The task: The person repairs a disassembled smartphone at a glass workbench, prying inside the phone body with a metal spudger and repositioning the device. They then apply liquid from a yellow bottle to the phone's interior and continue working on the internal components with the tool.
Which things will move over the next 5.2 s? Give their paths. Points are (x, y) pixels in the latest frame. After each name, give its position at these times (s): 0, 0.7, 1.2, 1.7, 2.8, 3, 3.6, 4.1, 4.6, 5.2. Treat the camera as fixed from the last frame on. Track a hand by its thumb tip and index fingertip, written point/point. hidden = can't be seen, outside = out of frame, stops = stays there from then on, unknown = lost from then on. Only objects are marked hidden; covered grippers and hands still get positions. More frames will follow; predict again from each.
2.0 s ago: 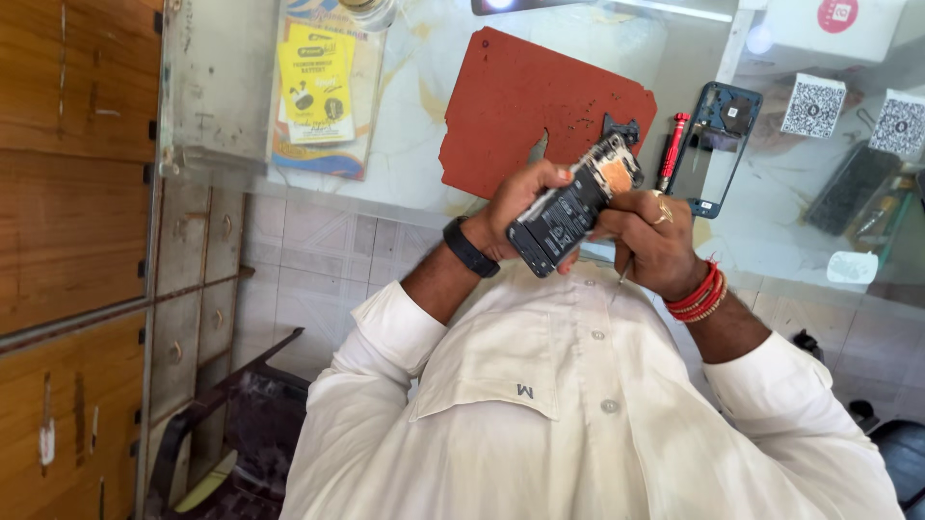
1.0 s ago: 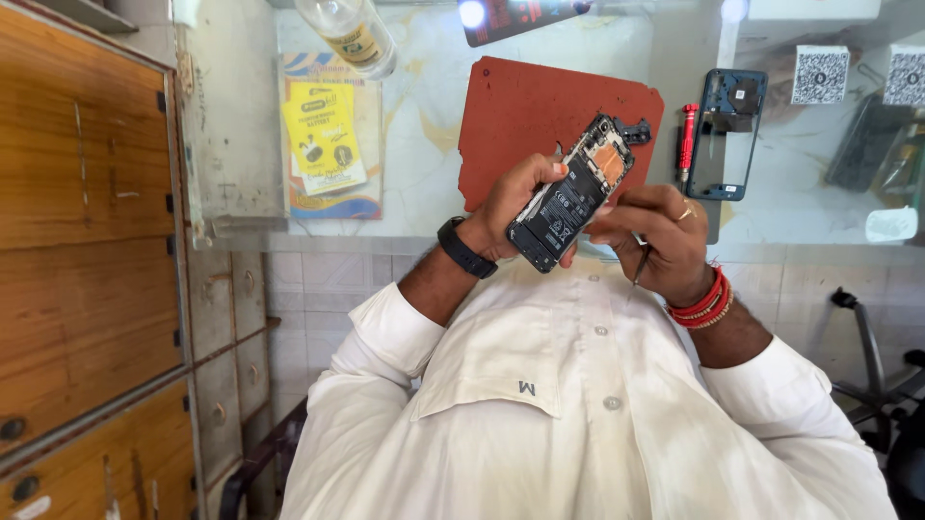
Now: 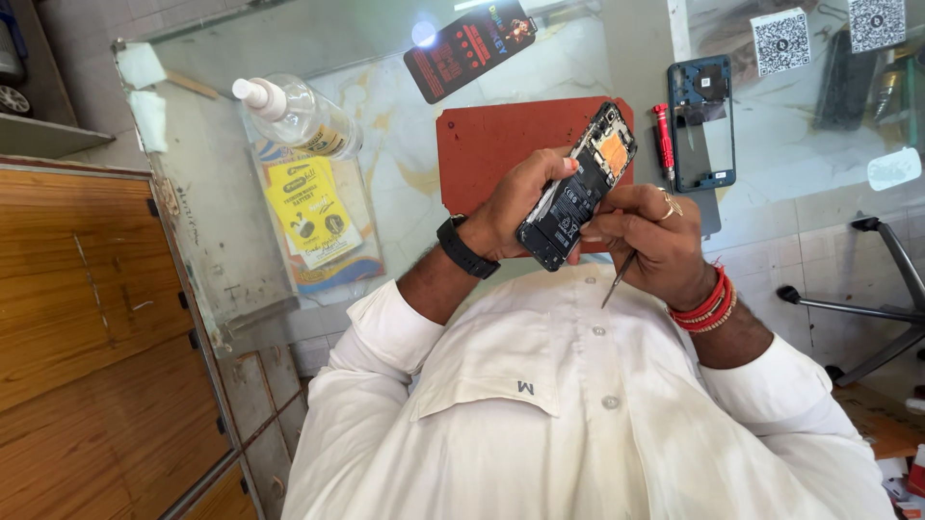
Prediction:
opened smartphone with exposed battery: (578, 185) (575, 187) (560, 172) (566, 179) (567, 180) (567, 180) (556, 177) (546, 177) (539, 159) (548, 167)
thin metal spudger: (620, 274) (612, 280) (619, 286) (605, 275) (643, 180) (648, 166) (643, 161) (632, 158) (608, 215) (578, 286)
left hand: (566, 161)/(607, 171) (561, 161)/(598, 177) (544, 144)/(587, 153) (551, 151)/(593, 175) (565, 205)/(563, 143) (556, 207)/(567, 159) (529, 216)/(596, 134) (525, 220)/(577, 148) (536, 208)/(562, 122) (552, 206)/(561, 123)
right hand: (592, 225)/(594, 226) (585, 234)/(582, 234) (579, 240)/(583, 228) (577, 236)/(576, 230) (605, 176)/(601, 167) (610, 172)/(597, 172) (601, 171)/(588, 168) (600, 168)/(591, 172) (556, 230)/(566, 200) (582, 220)/(571, 218)

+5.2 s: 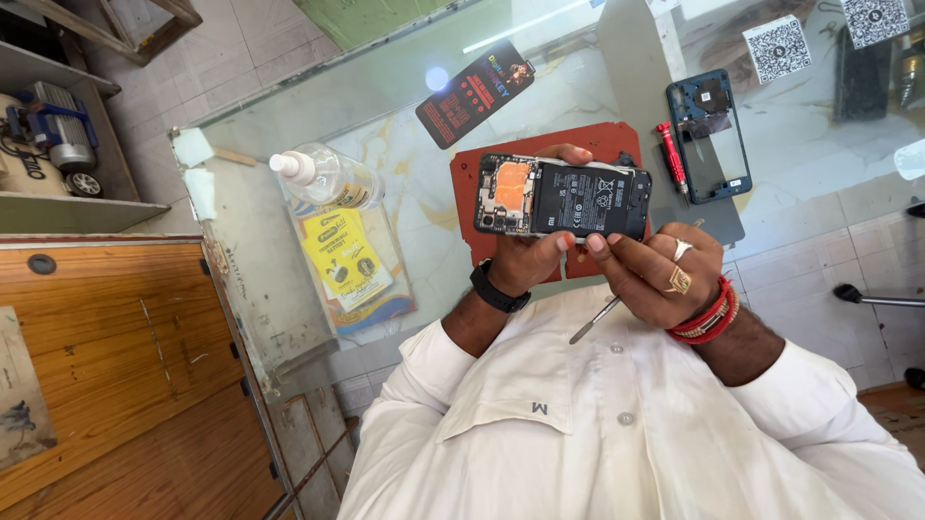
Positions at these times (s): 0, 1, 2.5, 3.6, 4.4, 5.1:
thin metal spudger: (607, 308) (713, 259) (676, 291) (641, 310) (619, 295) (610, 292)
left hand: (570, 233)/(570, 156) (567, 244)/(565, 176) (570, 251)/(575, 182) (564, 231)/(570, 164) (564, 222)/(569, 183) (565, 213)/(562, 144)
right hand: (603, 243)/(591, 243) (646, 255)/(660, 244) (615, 287)/(646, 265) (578, 277)/(605, 262) (580, 256)/(604, 260) (597, 241)/(593, 229)

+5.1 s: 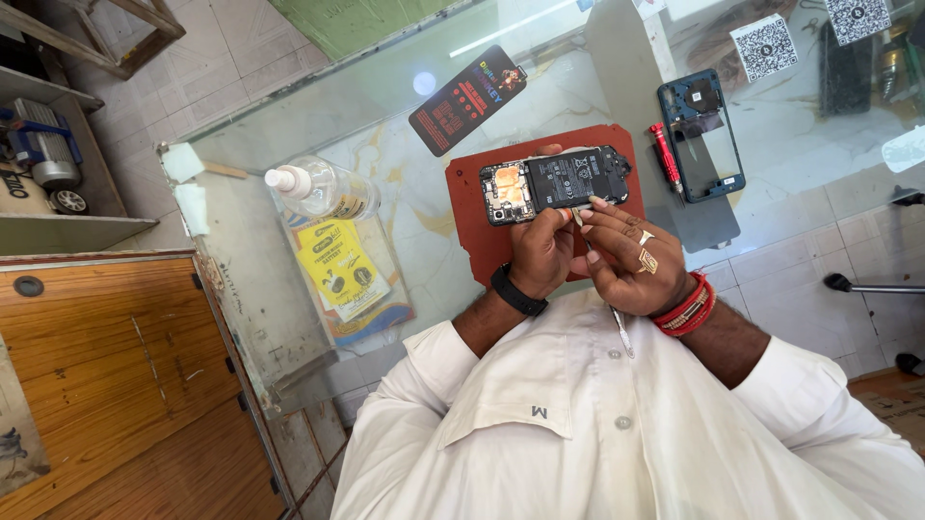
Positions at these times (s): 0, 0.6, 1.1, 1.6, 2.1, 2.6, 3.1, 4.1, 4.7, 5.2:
opened smartphone with exposed battery: (555, 185) (553, 188) (559, 189) (560, 189) (572, 201) (564, 203) (559, 196) (556, 167) (558, 163) (566, 167)
thin metal spudger: (610, 293) (655, 264) (655, 255) (652, 284) (676, 270) (650, 296) (618, 307) (601, 275) (598, 265) (706, 234)
left hand: (561, 217)/(555, 147) (555, 225)/(553, 160) (526, 198)/(545, 140) (524, 201)/(541, 151) (529, 219)/(551, 156) (531, 222)/(546, 162) (534, 209)/(543, 160) (533, 172)/(529, 135) (529, 163)/(531, 136) (543, 177)/(543, 132)
right hand: (595, 244)/(590, 231) (597, 253)/(618, 241) (618, 258)/(636, 241) (597, 273)/(612, 257) (628, 263)/(642, 247) (587, 278)/(617, 263) (569, 265)/(600, 270) (578, 221)/(590, 233) (577, 212)/(579, 214) (656, 199)/(662, 193)

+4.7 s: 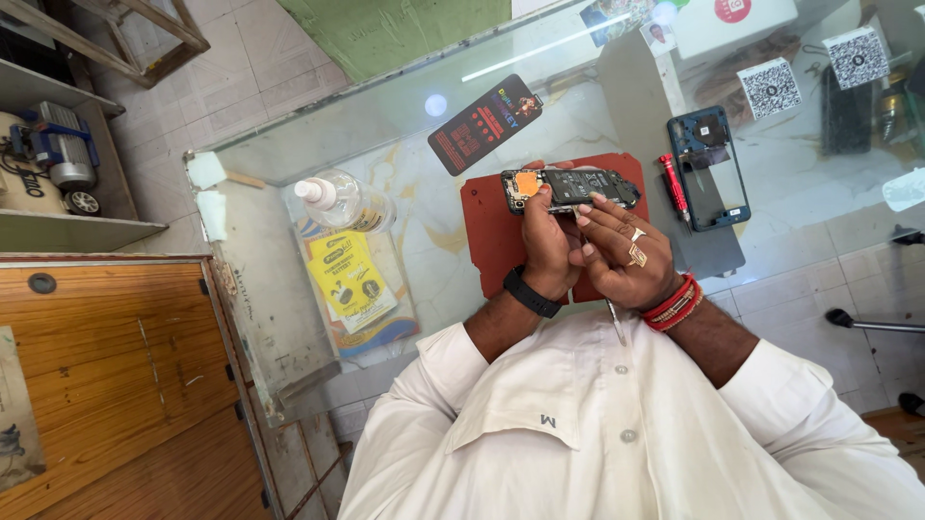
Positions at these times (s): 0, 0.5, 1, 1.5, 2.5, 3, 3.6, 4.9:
opened smartphone with exposed battery: (569, 189) (579, 193) (582, 204) (586, 211) (588, 235) (588, 242) (585, 241) (577, 202)
thin metal spudger: (607, 289) (715, 264) (676, 300) (679, 288) (674, 344) (679, 341) (656, 342) (622, 305)
left hand: (541, 188)/(544, 162) (556, 202)/(558, 159) (560, 219)/(560, 165) (565, 229)/(569, 174) (554, 250)/(578, 198) (554, 257)/(577, 203) (561, 257)/(577, 207) (558, 210)/(564, 178)
right hand: (587, 237)/(589, 239) (666, 228)/(672, 222) (613, 267)/(625, 265) (619, 261)/(627, 263) (607, 306)/(611, 306) (605, 308)/(615, 304) (600, 304)/(601, 300) (587, 257)/(594, 259)

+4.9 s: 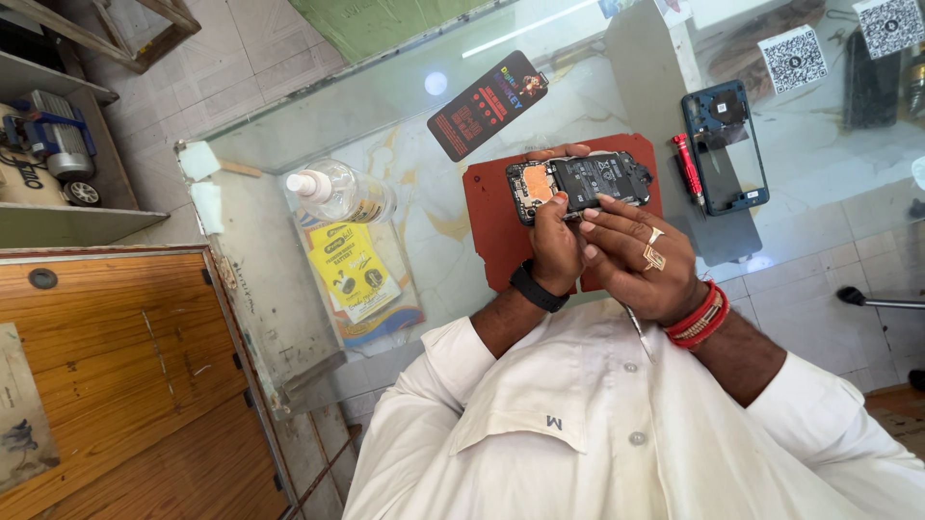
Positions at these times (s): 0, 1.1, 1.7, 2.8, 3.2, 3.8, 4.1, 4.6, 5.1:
opened smartphone with exposed battery: (578, 186) (599, 197) (602, 209) (605, 211) (599, 202) (579, 200) (559, 197) (514, 204) (541, 214)
thin metal spudger: (624, 296) (730, 264) (721, 309) (695, 322) (666, 318) (649, 271) (642, 251) (634, 272) (626, 293)
left hand: (558, 194)/(565, 161) (577, 228)/(572, 163) (572, 242)/(573, 169) (578, 263)/(584, 174) (594, 240)/(578, 169) (580, 227)/(559, 176) (556, 219)/(541, 172) (534, 217)/(501, 186) (546, 241)/(516, 194)
right hand: (589, 246)/(595, 248) (653, 232)/(670, 231) (639, 265)/(653, 272) (638, 263)/(640, 267) (630, 253)/(631, 258) (612, 254)/(620, 252) (613, 237)/(613, 244) (575, 254)/(574, 244) (571, 247)/(580, 243)

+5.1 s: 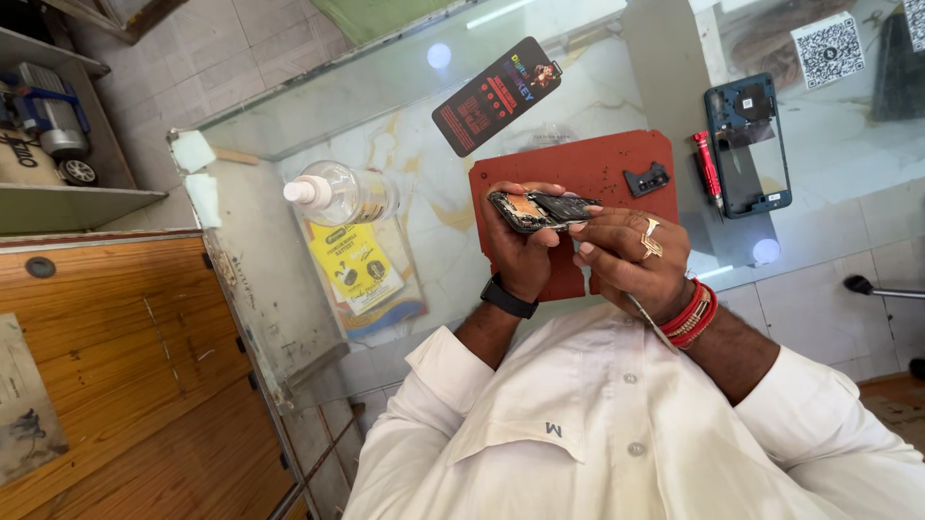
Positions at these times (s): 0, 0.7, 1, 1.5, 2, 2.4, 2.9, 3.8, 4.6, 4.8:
thin metal spudger: (633, 299) (615, 316) (608, 318) (654, 263) (636, 255) (623, 248) (621, 312) (618, 229) (602, 292) (597, 309)
left hand: (551, 240)/(521, 189) (551, 258)/(518, 199) (551, 258)/(518, 199) (550, 237)/(521, 193) (556, 224)/(525, 187) (544, 208)/(524, 178) (541, 251)/(527, 183) (542, 231)/(525, 188) (541, 201)/(530, 178) (549, 201)/(532, 178)
right hand: (577, 249)/(586, 246) (568, 258)/(585, 261) (566, 258)/(583, 265) (594, 237)/(601, 242) (595, 235)/(594, 241) (579, 227)/(582, 234) (569, 260)/(581, 261) (568, 242)/(577, 241) (581, 251)/(576, 252) (574, 253)/(575, 253)

